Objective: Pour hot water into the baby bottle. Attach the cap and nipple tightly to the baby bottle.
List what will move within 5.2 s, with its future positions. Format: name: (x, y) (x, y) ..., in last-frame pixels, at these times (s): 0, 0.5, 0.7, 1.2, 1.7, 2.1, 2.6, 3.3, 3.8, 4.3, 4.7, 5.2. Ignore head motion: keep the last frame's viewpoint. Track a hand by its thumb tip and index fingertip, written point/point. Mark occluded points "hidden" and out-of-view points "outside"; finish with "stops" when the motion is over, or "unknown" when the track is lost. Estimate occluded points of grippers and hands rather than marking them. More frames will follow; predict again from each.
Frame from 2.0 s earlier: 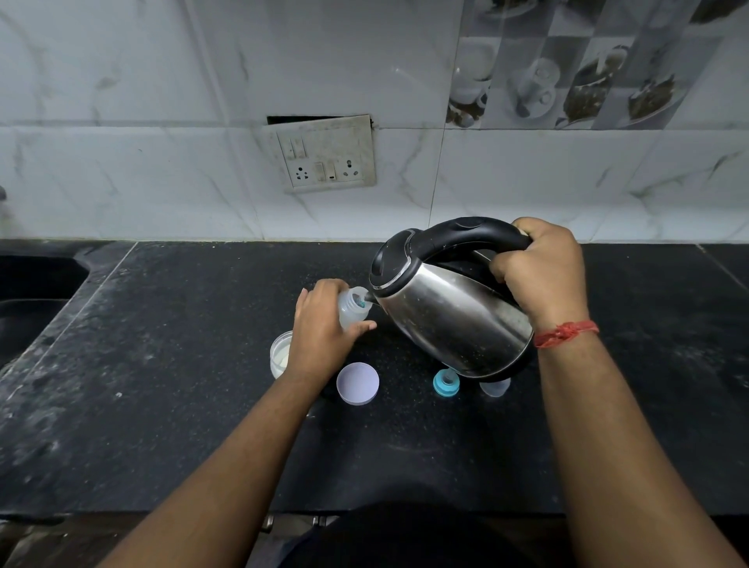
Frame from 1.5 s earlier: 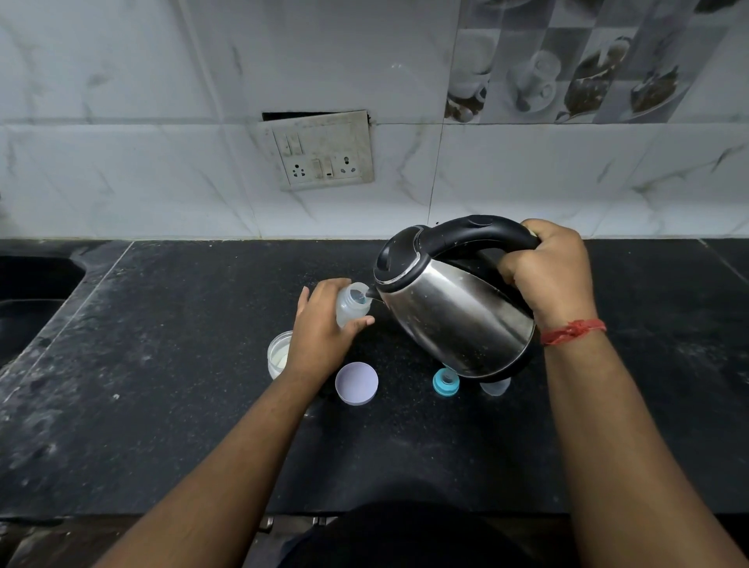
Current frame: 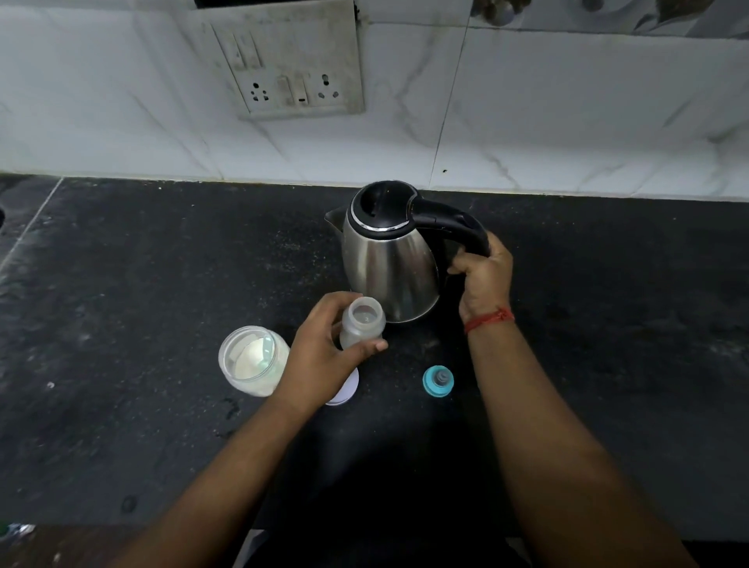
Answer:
clear plastic baby bottle: (360, 327) (359, 326) (364, 332) (365, 352) (372, 358) (366, 350) (363, 336) (361, 335) stops
blue screw ring with nipple: (438, 381) (438, 381) (438, 381) (438, 381) (431, 374) (425, 315) (378, 313) (381, 307) stops
left hand: (383, 343)/(368, 305) (380, 340)/(367, 303) (385, 345)/(372, 308) (386, 362)/(374, 323) (391, 368)/(385, 329) (387, 359)/(376, 318) (385, 347)/(374, 295) (384, 334)/(378, 290) stops
right hand: (451, 268)/(457, 245) (454, 273)/(462, 245) (485, 284)/(514, 263) (444, 375)/(457, 329) (425, 392)/(442, 345) (418, 336)/(451, 284) (374, 336)/(390, 264) (353, 325)/(386, 283) (355, 327)/(389, 285) (374, 320)/(405, 264) (352, 327)/(390, 271) (361, 327)/(397, 262)

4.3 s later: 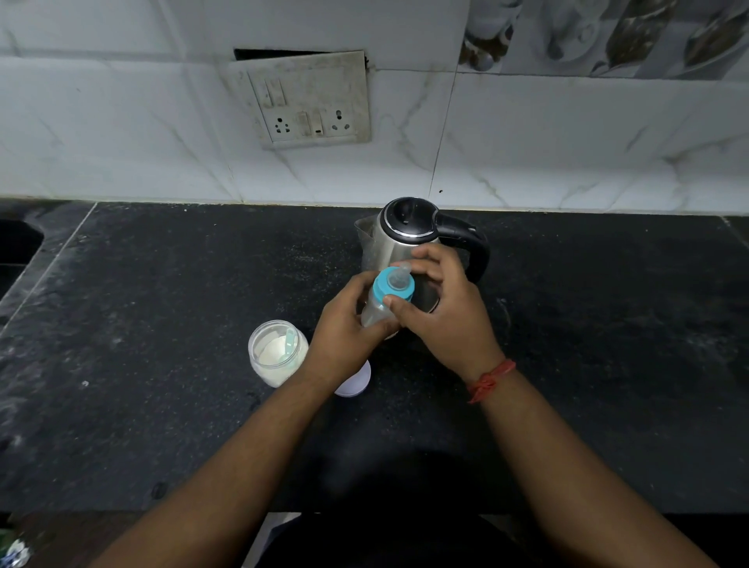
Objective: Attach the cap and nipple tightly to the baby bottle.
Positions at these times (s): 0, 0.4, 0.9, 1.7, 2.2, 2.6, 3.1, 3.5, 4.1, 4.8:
clear plastic baby bottle: (377, 312) (374, 315) (374, 314) (376, 317) (379, 318) (384, 322) (384, 325) (391, 332) (397, 326) (393, 310)
blue screw ring with nipple: (394, 286) (394, 289) (394, 289) (391, 292) (395, 294) (397, 296) (402, 301) (404, 307) (410, 296) (417, 273)
left hand: (400, 317)/(388, 275) (401, 317)/(390, 277) (399, 316)/(389, 277) (402, 321)/(387, 279) (404, 321)/(392, 280) (406, 322)/(394, 281) (409, 330)/(398, 285) (407, 342)/(402, 294) (408, 333)/(409, 282) (406, 313)/(409, 281)
right hand: (390, 301)/(415, 253) (372, 305)/(402, 258) (379, 306)/(408, 253) (393, 312)/(406, 249) (391, 318)/(410, 265) (398, 321)/(411, 266) (398, 321)/(413, 265) (394, 328)/(399, 275) (386, 320)/(382, 266) (385, 276)/(393, 267)

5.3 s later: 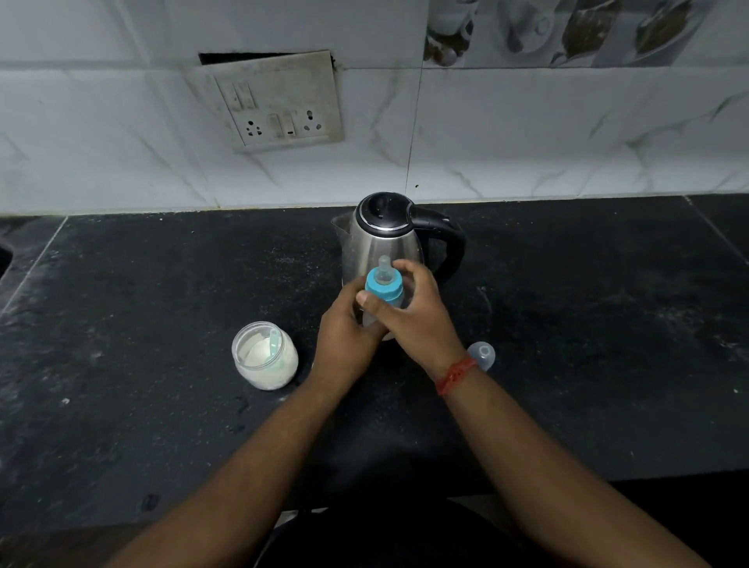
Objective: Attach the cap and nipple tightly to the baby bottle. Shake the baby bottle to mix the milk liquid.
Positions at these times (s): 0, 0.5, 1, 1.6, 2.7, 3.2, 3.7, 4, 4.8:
clear plastic baby bottle: (377, 314) (397, 346) (413, 361) (376, 339) (376, 337) (416, 362) (441, 358) (465, 362) (438, 367)
blue screw ring with nipple: (384, 283) (402, 320) (421, 335) (385, 318) (387, 308) (423, 328) (451, 324) (489, 329) (464, 338)
clear dome bottle cap: (481, 355) (481, 355) (493, 356) (414, 304) (394, 296) (437, 322) (484, 324) (525, 331) (486, 343)
left hand: (388, 310)/(379, 276) (412, 351)/(397, 317) (430, 367)/(414, 329) (399, 345)/(382, 307) (395, 337)/(384, 312) (430, 363)/(420, 334) (454, 356)/(444, 321) (432, 415)/(402, 359) (394, 456)/(372, 412)
right hand: (361, 295)/(391, 263) (461, 346)/(476, 323) (482, 364)/(488, 337) (403, 311)/(404, 273) (384, 328)/(394, 259) (398, 348)/(422, 288) (426, 348)/(465, 268) (466, 333)/(501, 289) (443, 345)/(473, 308)

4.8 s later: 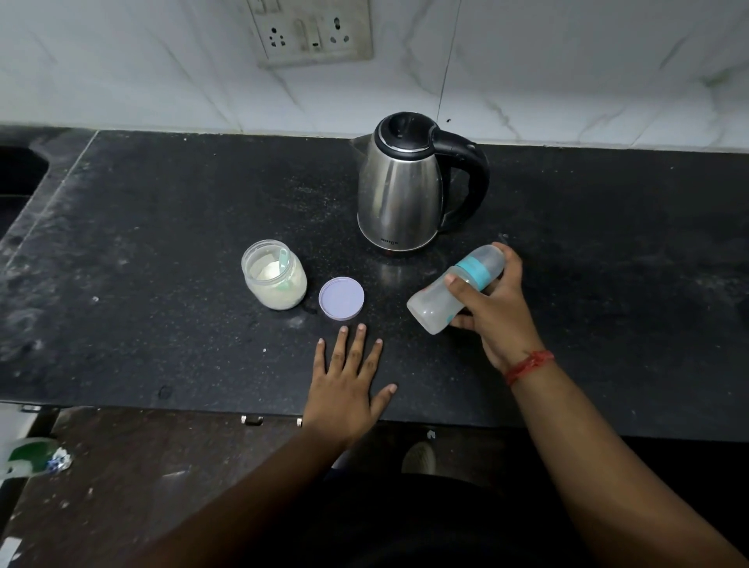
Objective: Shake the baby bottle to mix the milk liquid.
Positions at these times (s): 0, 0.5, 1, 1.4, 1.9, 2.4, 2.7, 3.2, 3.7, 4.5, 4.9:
clear plastic baby bottle: (442, 300) (458, 296) (468, 296) (451, 320) (442, 319) (443, 312) (461, 297) (472, 285) (452, 288) (454, 296) (444, 321)
blue screw ring with nipple: (473, 273) (499, 277) (512, 287) (484, 294) (477, 290) (480, 284) (503, 283) (520, 273) (497, 273) (497, 279) (475, 288)
clear dome bottle cap: (489, 260) (520, 270) (534, 283) (503, 279) (496, 274) (499, 272) (526, 276) (543, 267) (520, 264) (520, 270) (493, 270)
right hand: (449, 277)/(487, 243) (471, 276)/(513, 255) (475, 283)/(519, 266) (462, 295)/(501, 265) (453, 298)/(496, 259) (457, 288)/(489, 261) (470, 285)/(510, 261) (485, 271)/(523, 251) (463, 274)/(506, 247) (470, 277)/(511, 252) (454, 294)/(489, 252)

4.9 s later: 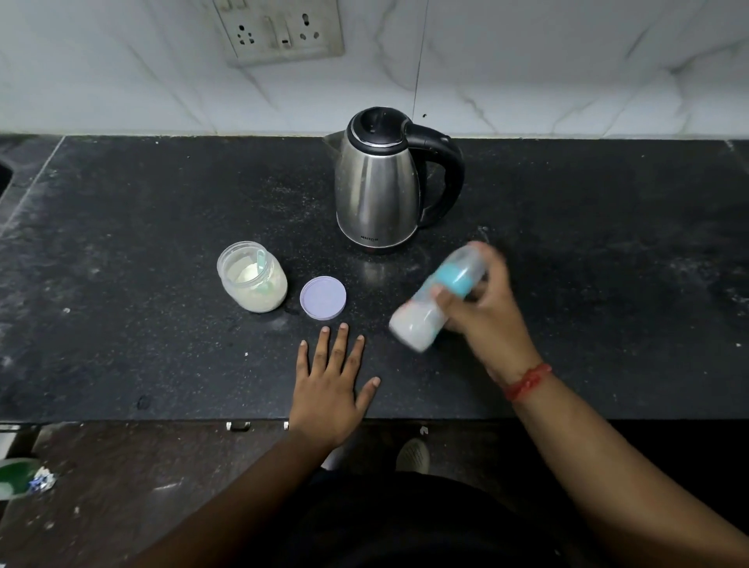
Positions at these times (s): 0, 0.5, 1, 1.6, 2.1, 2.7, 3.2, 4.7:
clear plastic baby bottle: (424, 315) (410, 317) (422, 312) (458, 283) (473, 274) (446, 292) (440, 302) (441, 314)
blue screw ring with nipple: (453, 280) (438, 283) (452, 281) (505, 274) (520, 268) (489, 271) (483, 285) (476, 283)
clear dome bottle cap: (469, 261) (454, 267) (470, 266) (529, 270) (544, 264) (512, 261) (506, 275) (494, 268)
right hand: (433, 287)/(466, 244) (417, 292)/(450, 251) (437, 284)/(469, 250) (472, 272)/(514, 252) (490, 262)/(527, 250) (473, 266)/(508, 246) (462, 281)/(499, 259) (458, 284)/(488, 252)

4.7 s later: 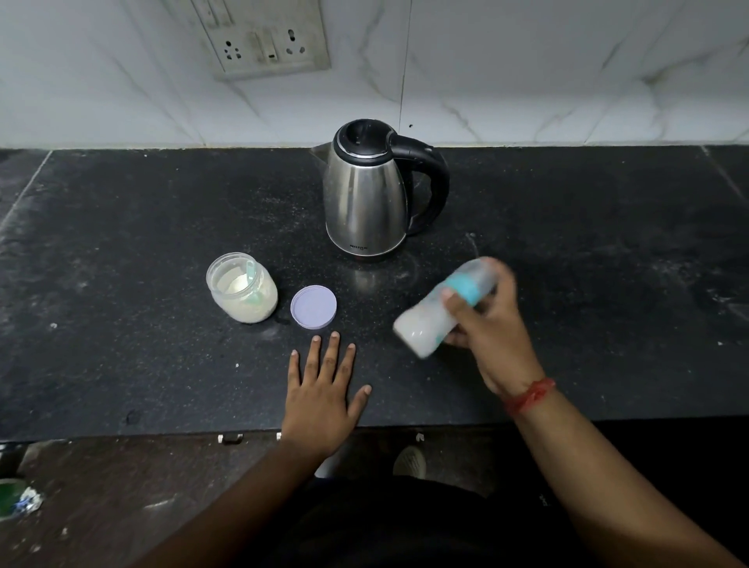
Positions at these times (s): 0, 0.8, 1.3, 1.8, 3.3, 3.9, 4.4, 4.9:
clear plastic baby bottle: (429, 321) (410, 321) (413, 328) (433, 297) (410, 336) (405, 330) (402, 332) (421, 309)
blue screw ring with nipple: (462, 289) (443, 285) (443, 292) (478, 277) (438, 300) (438, 294) (435, 295) (464, 288)
clear dome bottle cap: (480, 274) (461, 266) (459, 274) (502, 270) (455, 282) (455, 277) (455, 278) (487, 279)
right hand: (445, 291)/(473, 259) (427, 289)/(464, 248) (430, 297)/(464, 257) (457, 274)/(494, 249) (428, 303)/(462, 260) (420, 299)/(455, 259) (426, 299)/(463, 258) (444, 287)/(484, 260)

